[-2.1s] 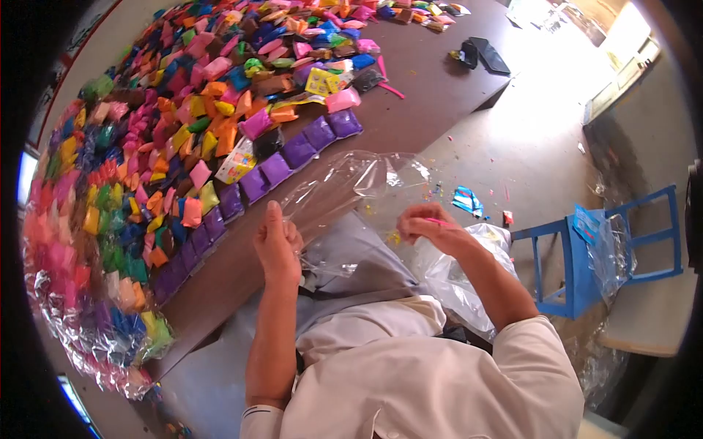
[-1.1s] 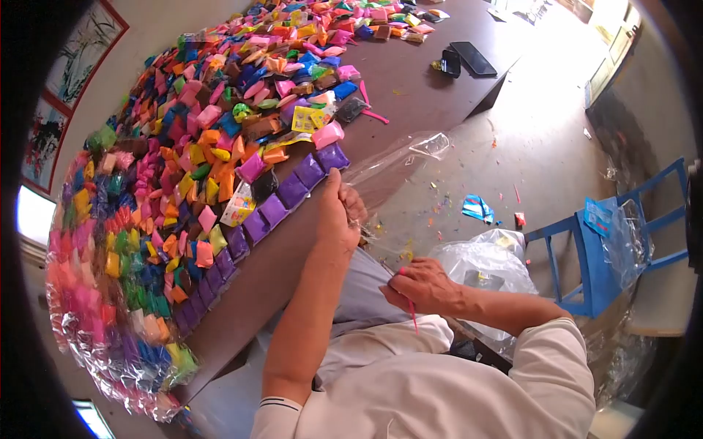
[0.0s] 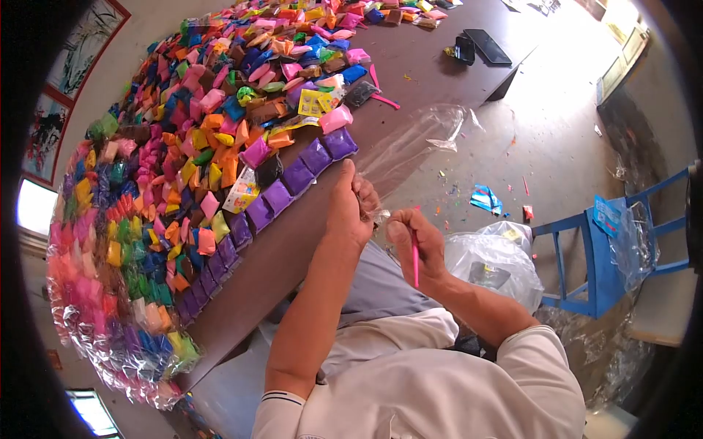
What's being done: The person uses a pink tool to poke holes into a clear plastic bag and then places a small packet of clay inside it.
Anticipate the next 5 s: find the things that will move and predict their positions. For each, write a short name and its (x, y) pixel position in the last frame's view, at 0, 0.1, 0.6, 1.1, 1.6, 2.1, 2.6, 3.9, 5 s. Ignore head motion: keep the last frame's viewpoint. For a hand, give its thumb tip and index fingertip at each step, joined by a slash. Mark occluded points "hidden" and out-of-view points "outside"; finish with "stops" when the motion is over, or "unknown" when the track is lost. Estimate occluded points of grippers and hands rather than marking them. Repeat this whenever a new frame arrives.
clear plastic bag: (417, 165) (418, 165) (422, 176) (419, 178) (413, 182) (410, 182) (406, 184) (397, 192) (401, 190)
thin pink plastic tool: (415, 251) (415, 257) (381, 248) (374, 271) (385, 262) (386, 263) (382, 261) (372, 283) (383, 279)
left hand: (346, 159)/(353, 188) (346, 159)/(354, 188) (346, 161)/(351, 194) (342, 167)/(348, 200) (338, 172)/(343, 205) (335, 174)/(341, 207) (332, 177)/(338, 211) (325, 183)/(332, 216) (322, 183)/(330, 213)
right hand: (387, 233)/(388, 227) (387, 234)/(389, 231) (360, 229)/(362, 220) (350, 254)/(350, 243) (358, 240)/(362, 236) (358, 246)/(358, 238) (356, 246)/(357, 240) (350, 270)/(349, 262) (358, 267)/(358, 263)

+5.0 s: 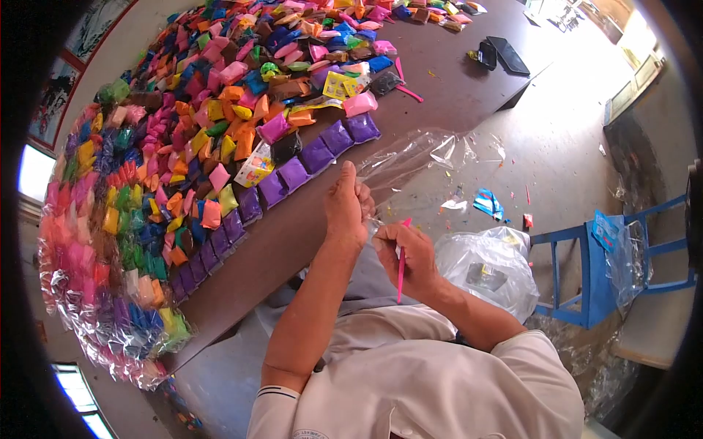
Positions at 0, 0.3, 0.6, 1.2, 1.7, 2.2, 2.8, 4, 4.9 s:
clear plastic bag: (426, 176) (426, 176) (424, 177) (427, 176) (424, 175) (404, 172) (406, 170) (411, 178) (416, 220)
thin pink plastic tool: (402, 261) (379, 270) (383, 265) (392, 267) (407, 268) (534, 200) (389, 268) (370, 272) (508, 180)
left hand: (346, 161)/(352, 192) (353, 159)/(356, 191) (351, 163)/(354, 195) (350, 159)/(355, 190) (350, 159)/(354, 190) (334, 162)/(338, 190) (329, 160)/(334, 189) (339, 166)/(342, 200) (351, 208)/(345, 240)
right hand: (378, 247)/(379, 243) (352, 248)/(356, 239) (360, 246)/(362, 242) (371, 247)/(373, 237) (387, 258)/(388, 246) (529, 171)/(534, 164) (353, 248)/(347, 251) (352, 249)/(350, 244) (475, 157)/(464, 157)

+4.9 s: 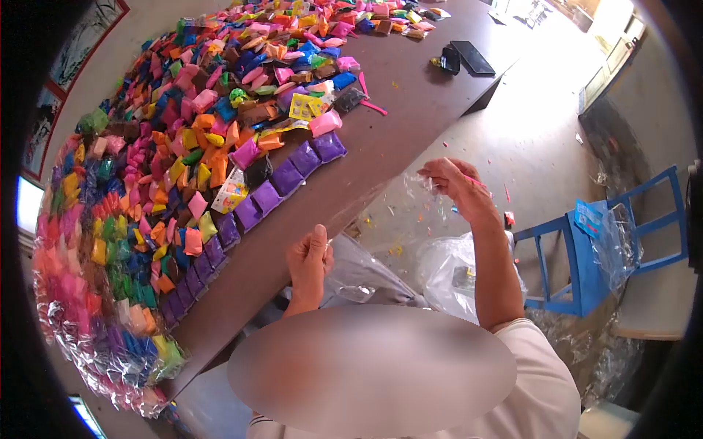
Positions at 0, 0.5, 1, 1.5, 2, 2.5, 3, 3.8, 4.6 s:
clear plastic bag: (384, 233) (382, 235) (390, 217) (388, 237) (383, 250) (342, 250) (337, 246) (334, 239) (382, 231)
thin pink plastic tool: (475, 183) (437, 183) (425, 150) (376, 196) (354, 219) (401, 231) (401, 219) (385, 181) (427, 177)
left hand: (320, 227)/(318, 258) (332, 235)/(327, 262) (359, 241)/(355, 250) (383, 235)/(350, 253) (374, 233)/(368, 244) (312, 236)/(320, 258) (302, 250)/(313, 267) (292, 235)/(313, 243) (345, 225)/(360, 248)
right hand: (438, 165)/(428, 166) (415, 178)/(412, 172) (409, 141)/(400, 135) (354, 203)/(349, 195) (349, 224)/(335, 221) (374, 237)/(378, 232) (365, 217)/(360, 215) (354, 207)/(358, 212) (398, 163)/(398, 157)

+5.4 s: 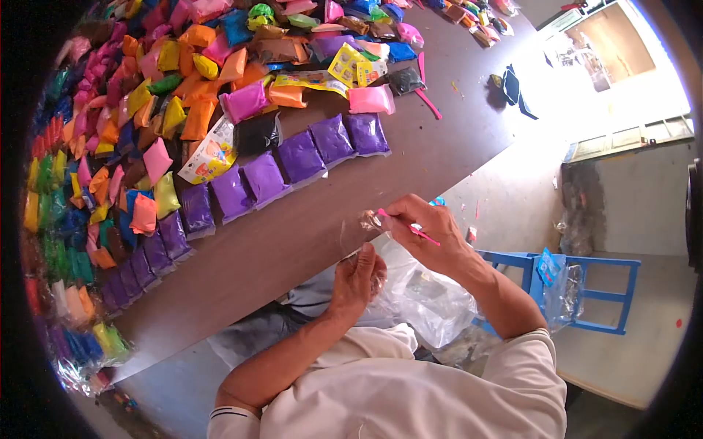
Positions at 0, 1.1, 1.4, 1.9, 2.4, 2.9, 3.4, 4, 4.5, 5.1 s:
thin pink plastic tool: (410, 228) (404, 235) (405, 214) (380, 254) (390, 254) (396, 244) (402, 222) (404, 226) (428, 231) (448, 231)
left hand: (368, 244)/(380, 274) (365, 245)/(375, 279) (363, 245)/(373, 280) (361, 247)/(370, 281) (359, 244)/(371, 277) (360, 246)/(370, 278) (361, 249)/(371, 277) (361, 248)/(371, 277) (363, 249)/(372, 283) (347, 257)/(359, 293)
right hand: (395, 223)/(397, 215) (383, 232)/(384, 222) (390, 204)/(393, 198) (363, 237)/(371, 233) (373, 228)/(380, 230) (375, 228)/(379, 225) (384, 215)/(387, 219) (391, 210)/(394, 209) (395, 229)/(396, 223) (411, 231)/(415, 226)

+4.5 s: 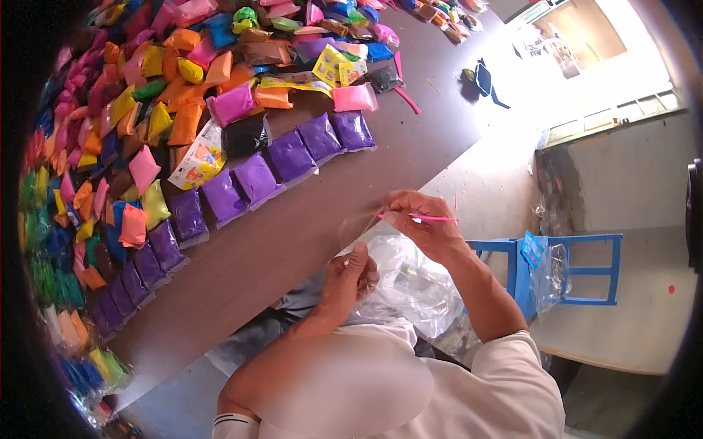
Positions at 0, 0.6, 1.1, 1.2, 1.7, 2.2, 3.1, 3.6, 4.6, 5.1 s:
clear plastic bag: (393, 250) (392, 257) (389, 246) (393, 243) (375, 239) (386, 242) (377, 246) stops
thin pink plastic tool: (420, 217) (440, 214) (419, 193) (429, 190) (399, 181) (378, 234) (370, 229) (366, 239) (378, 217) (384, 214)
left hand: (359, 241)/(371, 274) (345, 249)/(358, 284) (363, 245)/(374, 278) (371, 246)/(379, 276) (349, 241)/(361, 270) (350, 241)/(363, 271) (346, 243)/(360, 270) (345, 243)/(358, 273) (345, 242)/(354, 276) (343, 244)/(353, 276)
right hand: (388, 218)/(388, 213) (406, 217)/(408, 213) (391, 204)/(396, 199) (398, 199)/(403, 195) (369, 174)/(373, 169) (359, 230)/(358, 222) (356, 214)/(353, 207) (351, 219)/(351, 220) (352, 214)/(359, 212) (357, 210)/(362, 207)

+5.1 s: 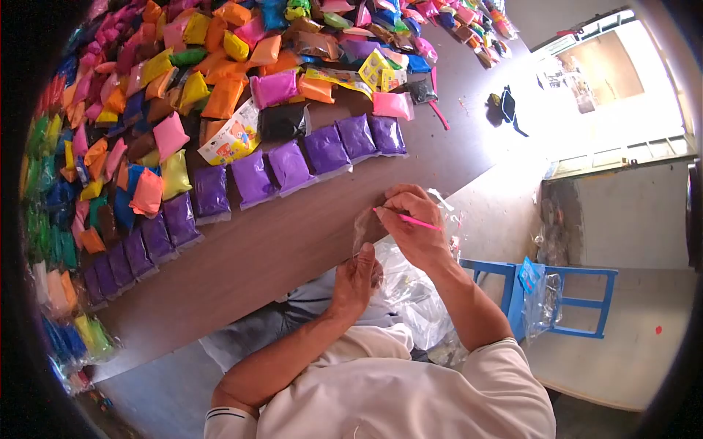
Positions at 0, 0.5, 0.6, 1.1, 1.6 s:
thin pink plastic tool: (410, 219) (393, 228) (394, 225) (393, 235) (390, 229)
right hand: (384, 212)/(389, 210) (375, 216)/(383, 212) (377, 213)/(384, 211) (374, 221)/(382, 217) (370, 217)/(379, 216)

